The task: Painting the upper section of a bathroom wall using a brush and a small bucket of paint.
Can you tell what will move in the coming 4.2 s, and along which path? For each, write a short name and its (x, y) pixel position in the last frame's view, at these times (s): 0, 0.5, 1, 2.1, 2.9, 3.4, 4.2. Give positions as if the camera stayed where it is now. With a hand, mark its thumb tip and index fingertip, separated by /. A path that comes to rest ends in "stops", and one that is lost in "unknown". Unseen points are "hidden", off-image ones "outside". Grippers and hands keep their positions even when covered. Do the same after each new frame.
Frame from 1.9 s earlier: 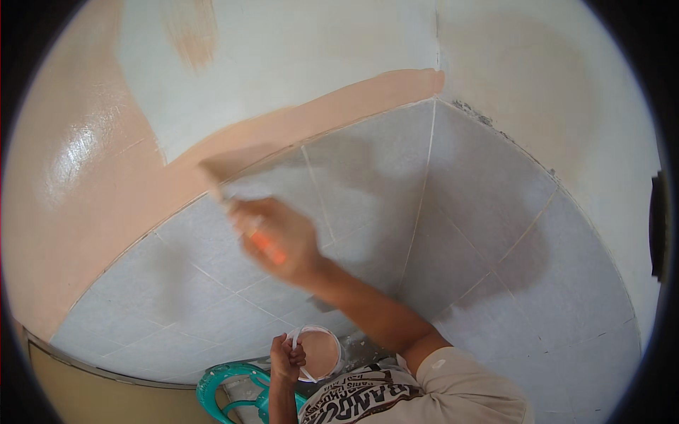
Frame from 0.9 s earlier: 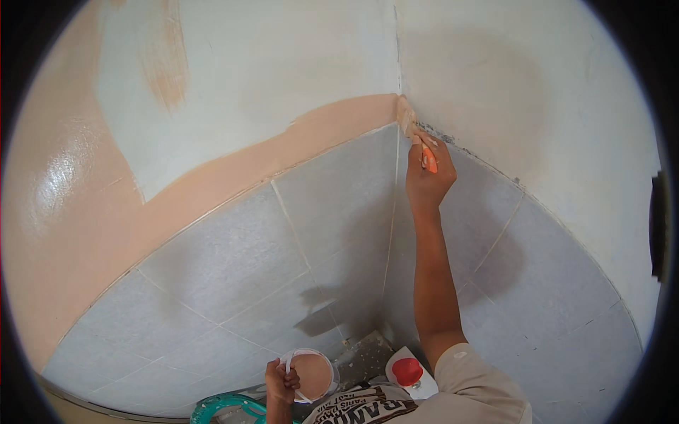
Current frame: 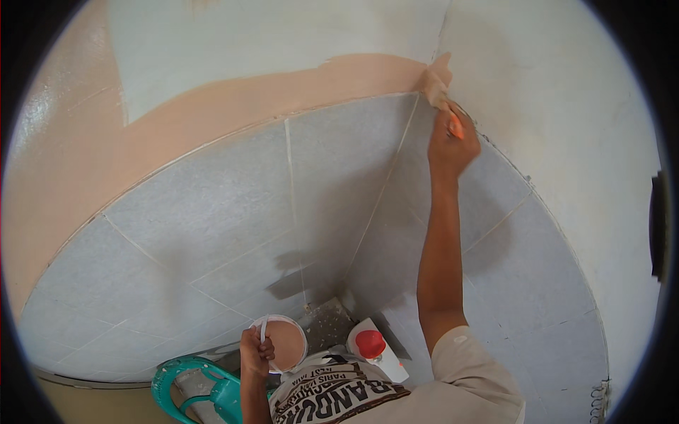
paintbrush with orange handle: (443, 104) (448, 113) (448, 109) (457, 48) outside (455, 25) outside
left hand: (252, 327)/(266, 334) (251, 327)/(266, 335) (254, 325)/(268, 332) (253, 326)/(267, 335) (257, 319)/(270, 329) stops
right hand: (448, 112)/(452, 106) (449, 116)/(451, 109) (446, 115)/(450, 110) (465, 50)/(469, 51) outside (461, 22)/(460, 26) unknown

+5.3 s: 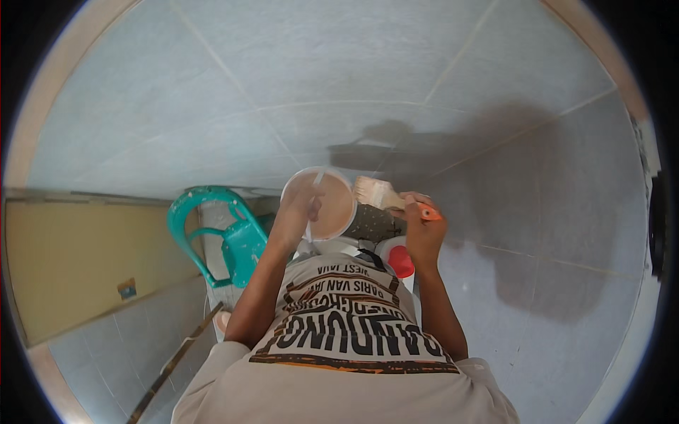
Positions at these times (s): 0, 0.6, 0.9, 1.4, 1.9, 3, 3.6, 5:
paintbrush with orange handle: (395, 201) (324, 204) (329, 211) (318, 200) (359, 191) hidden hidden hidden
small white bucket of peach paint: (320, 204) (309, 214) (305, 213) (301, 206) (302, 207) hidden hidden (291, 195)
left hand: (308, 190)/(318, 196) (306, 183)/(321, 193) (304, 180)/(320, 191) (296, 176)/(315, 186) (290, 179)/(309, 188) (265, 162)/(275, 170) (260, 191)/(268, 191) (272, 189)/(282, 201)
right hand: (410, 199)/(403, 197) (320, 209)/(320, 204) (328, 205)/(334, 204) (317, 202)/(317, 195) (368, 185)/(364, 185) unknown

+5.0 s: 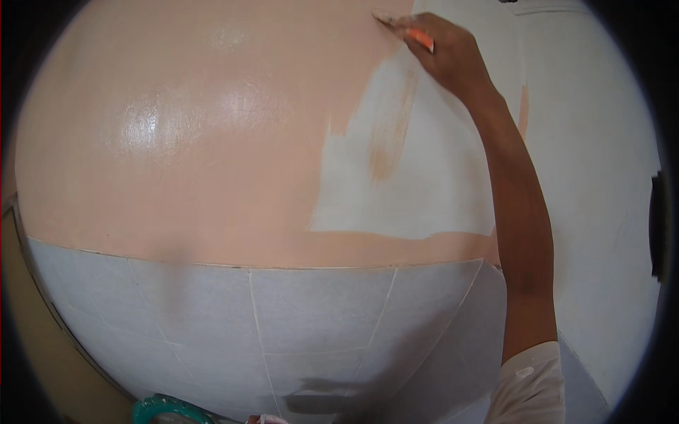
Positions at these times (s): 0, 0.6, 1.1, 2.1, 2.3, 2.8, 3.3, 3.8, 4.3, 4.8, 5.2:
paintbrush with orange handle: (402, 28) (382, 94) (329, 245) (337, 137) outside (299, 257) (392, 93) (369, 215) (361, 272) (349, 279) (357, 170)
small white bucket of peach paint: (269, 420) outside outside (268, 423) (268, 420) outside outside stops
left hand: (253, 413)/outside (256, 420)/outside (255, 422)/outside (257, 415)/outside (257, 415)/outside outside outside stops
right hand: (407, 47)/(400, 34) (389, 99)/(386, 93) (342, 253)/(338, 246) (345, 143)/(340, 136) outside (316, 266)/(305, 262) (395, 115)/(389, 105) (384, 224)/(379, 218) (372, 274)/(370, 270) (364, 280)/(354, 279) (360, 193)/(353, 185)

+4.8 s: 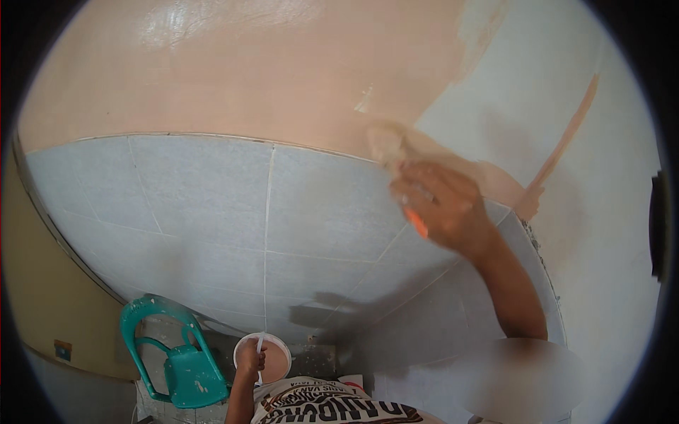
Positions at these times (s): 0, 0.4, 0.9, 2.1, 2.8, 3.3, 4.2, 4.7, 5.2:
paintbrush with orange handle: (399, 178) (447, 59) (478, 27) (442, 145) (359, 293) (301, 323) (331, 329) (352, 320) (597, 154)
small white bucket of peach paint: (262, 359) (263, 359) (261, 359) hidden (282, 334) (292, 335) (294, 330) (302, 323) hidden
left hand: (253, 340)/(263, 349) (254, 340)/(265, 350) (252, 338)/(263, 348) (258, 300)/(262, 318) (267, 310)/(278, 320) (286, 307)/(298, 317) (289, 302)/(300, 313) (287, 299)/(295, 307) (258, 303)/(265, 317)
right hand: (414, 184)/(406, 179) (443, 85)/(440, 72) (476, 45)/(470, 34) (450, 158)/(448, 150) (366, 288)/(362, 288) (301, 324)/(303, 324) (338, 325)/(337, 324) (369, 321)/(362, 320) (609, 176)/(603, 165)

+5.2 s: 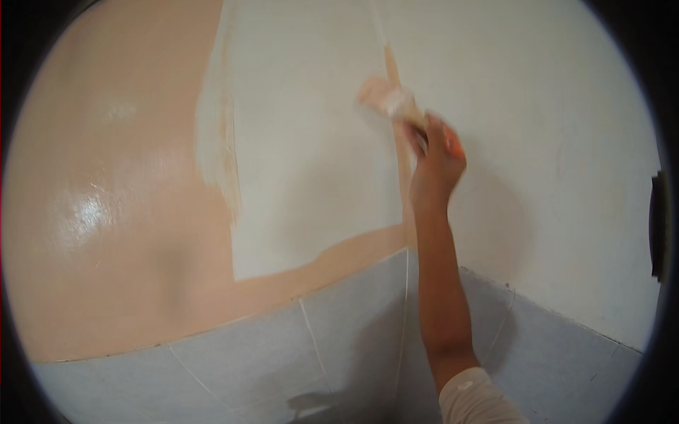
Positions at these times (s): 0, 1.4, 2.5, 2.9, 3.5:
paintbrush with orange handle: (412, 114) outside outside outside outside
right hand: (439, 117)/(429, 114) outside outside outside outside

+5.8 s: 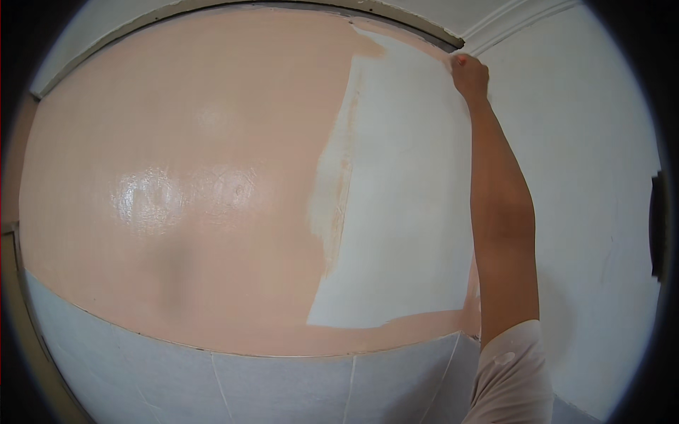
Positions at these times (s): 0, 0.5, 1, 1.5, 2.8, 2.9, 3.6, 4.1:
paintbrush with orange handle: (458, 60) (424, 35) (423, 36) (343, 12) (458, 68) (437, 59) (468, 75) (446, 57)
right hand: (455, 57)/(454, 58) (414, 29)/(420, 31) (417, 25)/(423, 31) (356, 1)/(364, 3) (452, 56)/(458, 60) (444, 46)/(448, 51) (466, 64)/(473, 67) (449, 41)/(449, 49)

